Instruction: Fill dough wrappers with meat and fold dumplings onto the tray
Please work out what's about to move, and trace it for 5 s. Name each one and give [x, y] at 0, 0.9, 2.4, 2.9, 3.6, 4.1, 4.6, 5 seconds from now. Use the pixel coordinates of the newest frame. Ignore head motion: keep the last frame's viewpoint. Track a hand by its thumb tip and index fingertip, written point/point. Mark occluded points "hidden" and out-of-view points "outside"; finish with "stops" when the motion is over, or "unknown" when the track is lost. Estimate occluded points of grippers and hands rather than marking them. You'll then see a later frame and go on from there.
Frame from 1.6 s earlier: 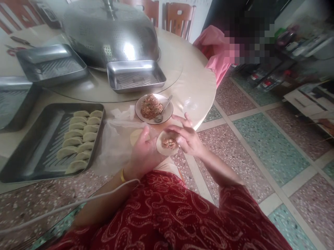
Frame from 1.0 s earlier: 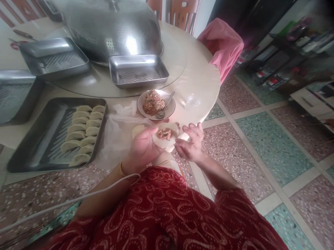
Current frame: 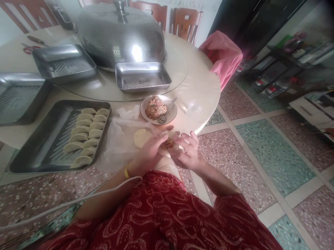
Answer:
meat-filled dumpling: [170, 143] [172, 148] [161, 146] [162, 145] [159, 144] [157, 147] stops
left hand: [169, 135]/[173, 127] [170, 141]/[178, 139] [157, 143]/[158, 142] [157, 141]/[159, 141] [152, 142]/[153, 144] [154, 145]/[155, 148] [155, 148]/[152, 146] [155, 149]/[152, 148]
right hand: [169, 151]/[168, 154] [172, 148]/[172, 147] [164, 146]/[159, 143] [166, 143]/[162, 141] [161, 145]/[159, 144] [158, 147]/[157, 146] [161, 143]/[158, 144] [162, 142]/[158, 143]

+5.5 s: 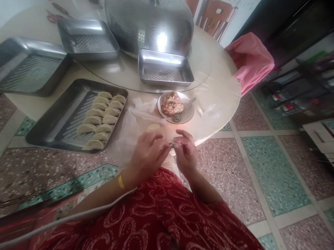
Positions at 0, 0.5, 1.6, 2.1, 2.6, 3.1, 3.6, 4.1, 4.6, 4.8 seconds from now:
meat-filled dumpling: [172, 145] [171, 146] [167, 147] [165, 146] [165, 145] [167, 145] [165, 144] [167, 139] stops
left hand: [168, 146]/[167, 146] [164, 148]/[167, 147] [162, 147]/[164, 148] [163, 149]/[163, 145] [164, 147]/[161, 146] [163, 146]/[161, 145] [166, 147]/[168, 140] [165, 137]/[163, 135] [171, 144]/[169, 144] [171, 143]/[168, 143]
right hand: [175, 144]/[173, 143] [172, 147]/[170, 142] [166, 149]/[165, 147] [169, 147]/[166, 144] [170, 145]/[167, 143] [169, 145]/[165, 142] [168, 148]/[165, 130] [174, 142]/[173, 134] [176, 138]/[173, 139] [176, 141]/[172, 141]

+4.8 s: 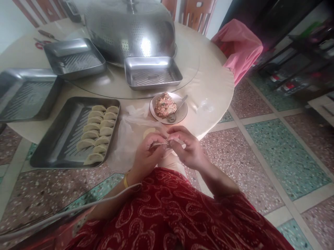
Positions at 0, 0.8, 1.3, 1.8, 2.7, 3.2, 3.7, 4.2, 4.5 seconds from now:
meat-filled dumpling: [162, 144] [166, 144] [167, 145] [167, 144] [169, 146] stops
left hand: [165, 145]/[164, 146] [163, 144]/[167, 142] [169, 146]/[169, 147] [167, 145]/[167, 143] [170, 145]/[172, 145] stops
right hand: [171, 142]/[166, 143] [173, 144]/[173, 144] [173, 141]/[171, 143] [173, 144]/[173, 144] [175, 144]/[176, 147] [176, 144]/[175, 146] [177, 144]/[176, 145] [179, 145]/[175, 145] [178, 146]/[177, 146]

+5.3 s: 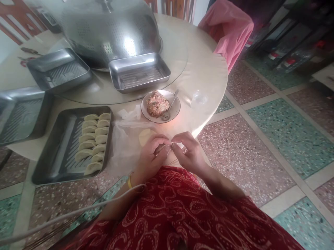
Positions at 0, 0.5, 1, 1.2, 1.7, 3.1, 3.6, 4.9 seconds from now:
meat-filled dumpling: [165, 147] [165, 149] [169, 146] [169, 146] [170, 146] hidden [192, 159] hidden
left hand: [167, 146]/[170, 145] [166, 147]/[168, 145] [167, 146]/[169, 144] [167, 145]/[168, 145] [169, 145]/[171, 145] [196, 164]/[193, 163] [196, 161]/[198, 154] [194, 167]/[196, 162]
right hand: [174, 144]/[171, 146] [171, 150]/[166, 146] [172, 146]/[171, 141] [174, 145]/[172, 144] [175, 145]/[173, 145] [192, 128]/[176, 131] [194, 129]/[177, 129] [193, 131]/[177, 133]

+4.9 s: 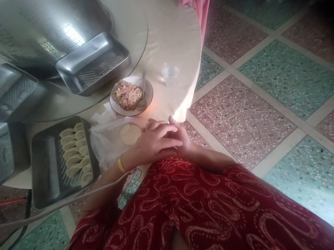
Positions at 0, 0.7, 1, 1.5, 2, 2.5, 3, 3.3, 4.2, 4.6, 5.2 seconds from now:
meat-filled dumpling: hidden [170, 144] [168, 144] [168, 145] [167, 144] [164, 144] [164, 144] [164, 145] [164, 147] [164, 149] [166, 155]
left hand: [176, 150]/[179, 144] [169, 146]/[168, 138] [161, 143]/[165, 141] [163, 144]/[164, 144] [158, 144]/[157, 144] [155, 145]/[154, 148] [156, 148]/[154, 149] [156, 147]/[154, 148] [159, 150]/[160, 147] [162, 153]/[164, 149] [165, 159]/[167, 150]
right hand: [169, 114]/[149, 121] [170, 117]/[151, 120] [170, 115]/[150, 119] [168, 116]/[147, 121] [172, 115]/[151, 118] [171, 115]/[151, 116] [171, 116]/[151, 117] [169, 116]/[149, 118] [165, 120]/[146, 124] [162, 122]/[144, 128] [158, 126]/[141, 131]

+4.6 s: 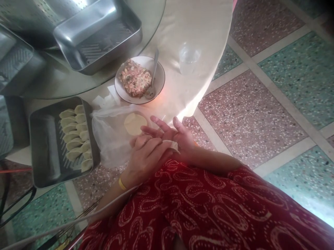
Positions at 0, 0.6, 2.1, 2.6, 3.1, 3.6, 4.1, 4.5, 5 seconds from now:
meat-filled dumpling: [172, 146] [172, 152] [79, 163] [73, 169] stops
left hand: [169, 149]/[172, 146] [171, 156]/[175, 147] [78, 166]/[84, 161] [34, 185]/[38, 176] [102, 182]/[108, 180] [142, 138]/[144, 135] [144, 134]/[144, 131] [142, 135]/[141, 130] [136, 131]/[138, 133]
right hand: [172, 115]/[151, 119] [166, 119]/[147, 122] [174, 112]/[158, 102] unknown

